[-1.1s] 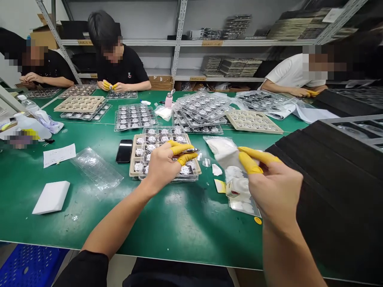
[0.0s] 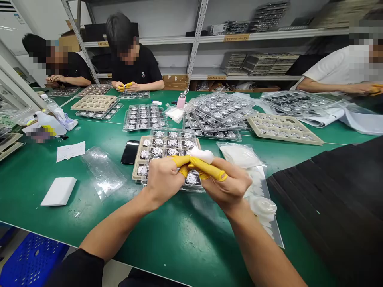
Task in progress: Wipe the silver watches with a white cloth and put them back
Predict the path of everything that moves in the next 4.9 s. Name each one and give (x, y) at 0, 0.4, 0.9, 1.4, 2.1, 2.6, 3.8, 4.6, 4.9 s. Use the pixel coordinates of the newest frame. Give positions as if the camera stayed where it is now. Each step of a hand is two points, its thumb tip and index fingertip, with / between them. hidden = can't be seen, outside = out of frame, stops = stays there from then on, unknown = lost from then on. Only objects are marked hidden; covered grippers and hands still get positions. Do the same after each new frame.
white cloth: (202, 156) (204, 159) (206, 155) (202, 156) (203, 155) (207, 155) (208, 150) (205, 165) (205, 165)
silver watch: (190, 163) (194, 158) (195, 160) (190, 166) (193, 155) (195, 158) (193, 158) (195, 155) (197, 155)
left hand: (185, 165)/(193, 158) (190, 163)/(197, 152) (190, 164)/(197, 157) (187, 165)/(199, 160) (201, 162)/(195, 153) (193, 164)/(193, 155) (196, 163)/(197, 154) (205, 163)/(198, 152) (201, 162)/(198, 151)
right hand: (208, 164)/(196, 160) (213, 160)/(203, 154) (210, 162)/(199, 158) (208, 163)/(197, 160) (204, 158)/(200, 151) (218, 160)/(207, 155) (207, 160)/(200, 156) (213, 159)/(204, 153) (206, 157)/(202, 152)

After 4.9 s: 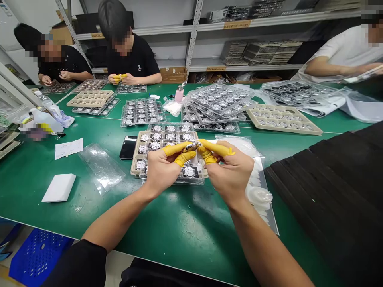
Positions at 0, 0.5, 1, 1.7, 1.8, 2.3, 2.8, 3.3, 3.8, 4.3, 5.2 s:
white cloth: (200, 157) (211, 150) (203, 147) (214, 141) (211, 137) (212, 155) (196, 158) (197, 152) (200, 147) (199, 150) (204, 146)
silver watch: (192, 147) (191, 149) (186, 147) (169, 153) (170, 155) (170, 157) hidden hidden hidden hidden hidden
silver watch: hidden hidden hidden hidden hidden (155, 157) (186, 146) (189, 149) (190, 150) (189, 148) (189, 144)
left hand: (196, 153)/(193, 143) (192, 153)/(187, 147) (184, 151)/(181, 145) (173, 156)/(173, 151) (172, 154)/(169, 149) (151, 158)/(150, 153) (189, 151)/(188, 143) (191, 154)/(191, 144) (187, 153)/(192, 147) (189, 151)/(191, 144) (188, 150)/(186, 143)
right hand: (202, 149)/(197, 144) (217, 145)/(212, 142) (207, 140)/(207, 137) (223, 136)/(222, 133) (222, 137)/(223, 132) (210, 143)/(214, 138) (204, 146)/(202, 139) (199, 149)/(198, 144) (206, 151)/(195, 149) (199, 148)/(196, 145) (209, 146)/(203, 143)

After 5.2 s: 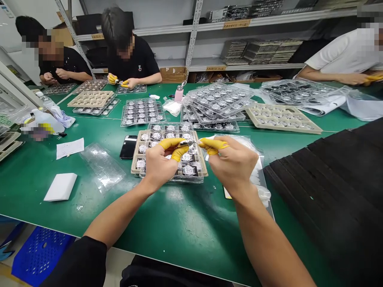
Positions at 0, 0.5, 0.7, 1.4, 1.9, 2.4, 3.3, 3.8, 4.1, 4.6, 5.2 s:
white cloth: (203, 145) (198, 145) (202, 145) (199, 145) (210, 141) (200, 149) (198, 153) (197, 149) (188, 155) (215, 149) (234, 148)
silver watch: (188, 143) (186, 151) (190, 150) (188, 151) (187, 145) (188, 146) (186, 145) (187, 148) (180, 141) (154, 154) hidden
left hand: (187, 149)/(185, 142) (191, 155)/(193, 149) (189, 155)/(194, 148) (191, 156)/(193, 146) (190, 150)/(187, 142) (195, 155)/(188, 147) (191, 148)/(183, 143) (200, 158)/(189, 147) (187, 144)/(178, 138) (152, 154)/(153, 148) (185, 145)/(191, 145)
right hand: (208, 145)/(202, 142) (202, 153)/(192, 151) (208, 152)/(196, 150) (204, 151)/(196, 147) (215, 145)/(208, 139) (204, 146)/(199, 144) (200, 142)/(202, 139) (196, 149)/(195, 148) (191, 149)/(189, 147) (218, 141)/(223, 133) (233, 141)/(238, 132)

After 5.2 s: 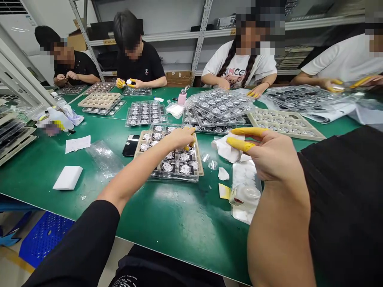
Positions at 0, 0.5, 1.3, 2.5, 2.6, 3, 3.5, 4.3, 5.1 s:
white cloth: (226, 147) (209, 147) (193, 141) (191, 145) (189, 140) (195, 139) (194, 151) (193, 142) (199, 141)
silver watch: (187, 147) (184, 138) (180, 142) (181, 140) (181, 141) (182, 142) (183, 141) (182, 145) (176, 138)
left hand: (184, 144)/(191, 145) (185, 141)/(190, 137) (182, 150)/(188, 146) (182, 147)/(186, 140) (181, 148)/(187, 141) (184, 149)/(189, 142) (187, 147)/(186, 142) (188, 152)/(188, 146) (184, 143)/(178, 141)
right hand: (225, 141)/(231, 132) (218, 146)/(215, 139) (196, 148)/(187, 145) (193, 144)/(192, 141) (191, 145)/(191, 143) (202, 147)/(193, 144) (204, 148)/(195, 143) (196, 148)/(189, 144) (201, 136)/(207, 133)

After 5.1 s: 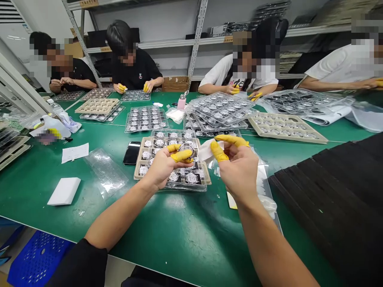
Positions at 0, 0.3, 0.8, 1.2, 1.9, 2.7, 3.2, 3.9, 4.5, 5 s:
white cloth: (207, 151) (205, 155) (196, 152) (199, 152) (203, 152) (202, 154) (204, 154) (194, 153) (228, 138) (242, 146)
silver watch: (187, 151) (186, 150) (188, 161) (190, 158) (193, 156) (194, 152) (191, 154) (189, 151) (185, 149) (190, 153)
left hand: (192, 154)/(184, 151) (195, 155)/(184, 150) (191, 162)/(194, 159) (190, 160)/(195, 154) (193, 161)/(197, 154) (197, 159)/(195, 151) (198, 158)/(191, 150) (193, 155)/(188, 149) (187, 147)/(188, 144) (193, 149)/(185, 146)
right hand: (209, 146)/(215, 141) (210, 149)/(212, 142) (204, 160)/(195, 157) (209, 161)/(195, 158) (212, 159)/(200, 155) (202, 154)/(202, 149) (210, 152)/(206, 149) (196, 154)/(195, 149) (238, 135)/(235, 136) (249, 137)/(252, 130)

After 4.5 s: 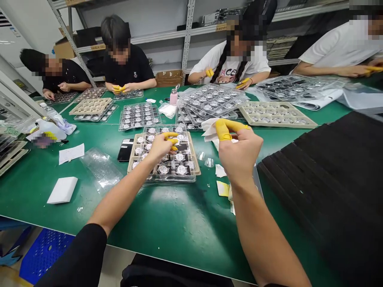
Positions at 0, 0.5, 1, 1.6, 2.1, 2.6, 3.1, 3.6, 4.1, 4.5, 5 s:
white cloth: (210, 130) (220, 136) (223, 144) (189, 152) (188, 149) (190, 142) (187, 150) (184, 136) (186, 144) (191, 143) (187, 139)
silver watch: hidden hidden (164, 147) (179, 147) (182, 145) (180, 148) (179, 144) (175, 141) (181, 148) (181, 149) (179, 145)
left hand: (176, 141)/(177, 138) (182, 143)/(176, 141) (158, 147)/(164, 144) (183, 151)/(182, 145) (182, 151)/(183, 143) (178, 152)/(183, 145) (181, 147)/(177, 142) (177, 145)/(174, 140) (181, 152)/(182, 145) (178, 154)/(183, 146) (183, 151)/(183, 143)
right hand: (217, 126)/(217, 128) (226, 127)/(229, 120) (225, 139)/(226, 136) (191, 147)/(192, 140) (190, 145)/(185, 142) (191, 147)/(183, 146) (192, 142)/(190, 141) (195, 143)/(201, 137) (184, 148)/(186, 144) (198, 146)/(190, 145) (186, 147)/(184, 141)

